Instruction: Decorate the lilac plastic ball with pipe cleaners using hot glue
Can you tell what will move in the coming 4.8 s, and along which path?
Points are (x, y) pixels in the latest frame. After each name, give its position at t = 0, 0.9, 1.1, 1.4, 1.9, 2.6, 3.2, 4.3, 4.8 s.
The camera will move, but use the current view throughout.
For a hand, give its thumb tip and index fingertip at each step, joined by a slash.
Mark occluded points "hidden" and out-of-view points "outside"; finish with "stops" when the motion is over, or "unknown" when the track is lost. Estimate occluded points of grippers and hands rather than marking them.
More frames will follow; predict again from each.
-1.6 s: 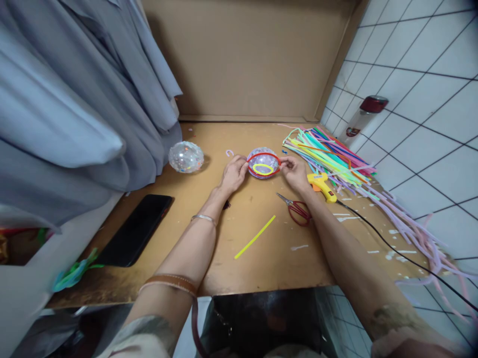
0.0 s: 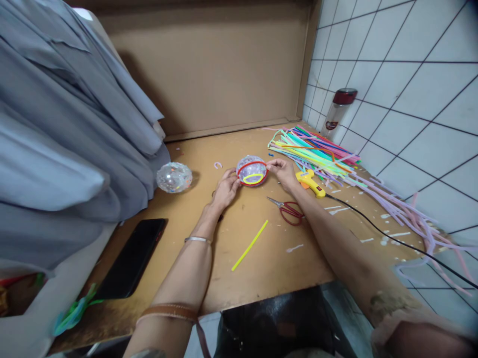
yellow hot glue gun: (310, 182) (310, 182) (310, 182) (310, 182) (310, 182) (310, 182) (310, 182) (302, 180) (310, 166)
left hand: (241, 179)/(240, 188) (239, 177)/(242, 187) (236, 176)/(241, 185) (235, 175)/(240, 179) (234, 174)/(239, 178) (234, 175)/(240, 181) (236, 174)/(239, 187) (231, 172)/(233, 183) (228, 173)/(232, 183)
right hand: (266, 167)/(265, 167) (269, 165)/(268, 167) (269, 165)/(269, 166) (268, 164)/(269, 166) (267, 160)/(271, 162) (269, 157)/(273, 158) (267, 158)/(273, 158) (306, 184)/(310, 176) (316, 180)/(319, 168)

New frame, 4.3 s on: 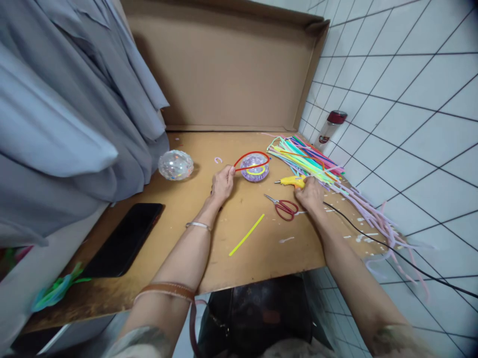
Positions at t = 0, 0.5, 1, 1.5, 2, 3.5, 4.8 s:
red pipe cleaner: (260, 153) (259, 152) (259, 150) (261, 152) (263, 148) (258, 171) hidden
yellow hot glue gun: (296, 182) (305, 171) (298, 170) (303, 176) stops
left hand: (234, 167)/(234, 177) (232, 167)/(233, 177) (232, 166)/(231, 177) (234, 167)/(234, 178) (237, 165)/(241, 176) (244, 174)/(247, 181) (238, 171)/(241, 176)
right hand: (299, 187)/(302, 180) (308, 184)/(311, 174) (302, 179)/(302, 171) (285, 165)/(289, 153) (267, 160)/(259, 162) (254, 179)/(253, 158) unknown

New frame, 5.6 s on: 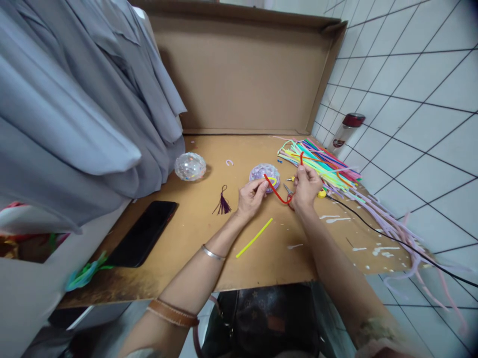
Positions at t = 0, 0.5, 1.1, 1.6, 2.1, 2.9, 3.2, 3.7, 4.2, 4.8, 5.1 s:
red pipe cleaner: (287, 203) (281, 202) (266, 179) (264, 181) (265, 182) (266, 182) (265, 183) (265, 183) (270, 185) stops
left hand: (268, 183)/(271, 185) (271, 183)/(271, 182) (269, 180)/(266, 182) (263, 175)/(258, 177) (263, 176)/(258, 173) (263, 176)/(258, 172) (263, 176)/(258, 172) (263, 175)/(258, 174) (262, 174)/(258, 174) (261, 174)/(257, 176) (257, 172)/(253, 176)
right hand: (300, 163)/(297, 167) (280, 172)/(275, 170) (270, 178)/(262, 179) (268, 180)/(261, 180) (268, 181)/(261, 181) (270, 180)/(264, 180) (270, 180)/(263, 180) (268, 181)/(262, 181) (262, 182)/(259, 185) (262, 184)/(262, 193) (263, 182)/(262, 190)

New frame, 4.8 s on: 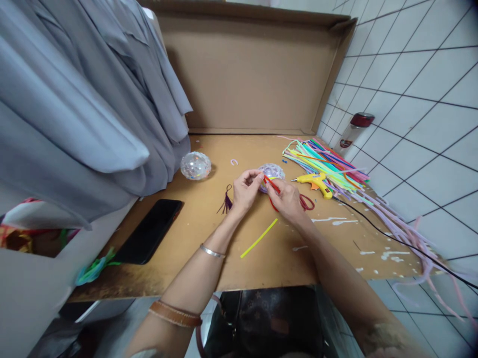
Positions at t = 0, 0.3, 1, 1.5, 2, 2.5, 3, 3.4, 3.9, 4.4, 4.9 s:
red pipe cleaner: (275, 187) (276, 185) (279, 166) (276, 172) (282, 170) (281, 166) (278, 166) (284, 174) (279, 171) (279, 173) (277, 177)
lilac plastic ball with yellow ring: (271, 178) (271, 178) (271, 178) (271, 178) (271, 178) (271, 178) (271, 183) (275, 188) stops
left hand: (267, 174)/(263, 177) (263, 173)/(259, 177) (250, 171)/(246, 176) (246, 165)/(251, 172) (262, 182)/(265, 185) (258, 173)/(260, 174) (256, 172)/(257, 176) (261, 177)/(262, 179) (256, 178)/(258, 176) (258, 180)/(261, 179) (261, 181)/(263, 181)
right hand: (267, 184)/(268, 193) (268, 183)/(268, 190) (284, 171)/(286, 172) (285, 169)/(283, 174) (288, 167)/(285, 170) (291, 167)/(286, 171) (286, 167)/(284, 171) (295, 179)/(291, 181) (287, 176)/(280, 175) (285, 175)/(281, 177) (280, 177)/(281, 180)

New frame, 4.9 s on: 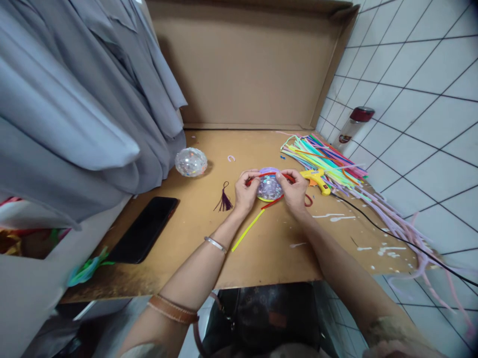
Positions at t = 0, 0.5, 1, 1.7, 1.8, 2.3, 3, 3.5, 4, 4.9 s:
left hand: (259, 178)/(260, 177) (256, 176)/(257, 176) (256, 182)/(253, 180) (254, 181)/(249, 180) (254, 181)/(249, 180) (255, 181)/(248, 181) (256, 178)/(250, 180) (257, 178)/(251, 180) (254, 179)/(251, 182) (261, 185)/(259, 185)
right hand: (278, 173)/(279, 176) (280, 173)/(282, 176) (281, 173)/(283, 174) (281, 176)/(281, 173) (281, 177)/(280, 174) (280, 179)/(277, 178) (284, 179)/(284, 175) (282, 181)/(283, 177) (286, 182)/(281, 180) (293, 185)/(288, 185)

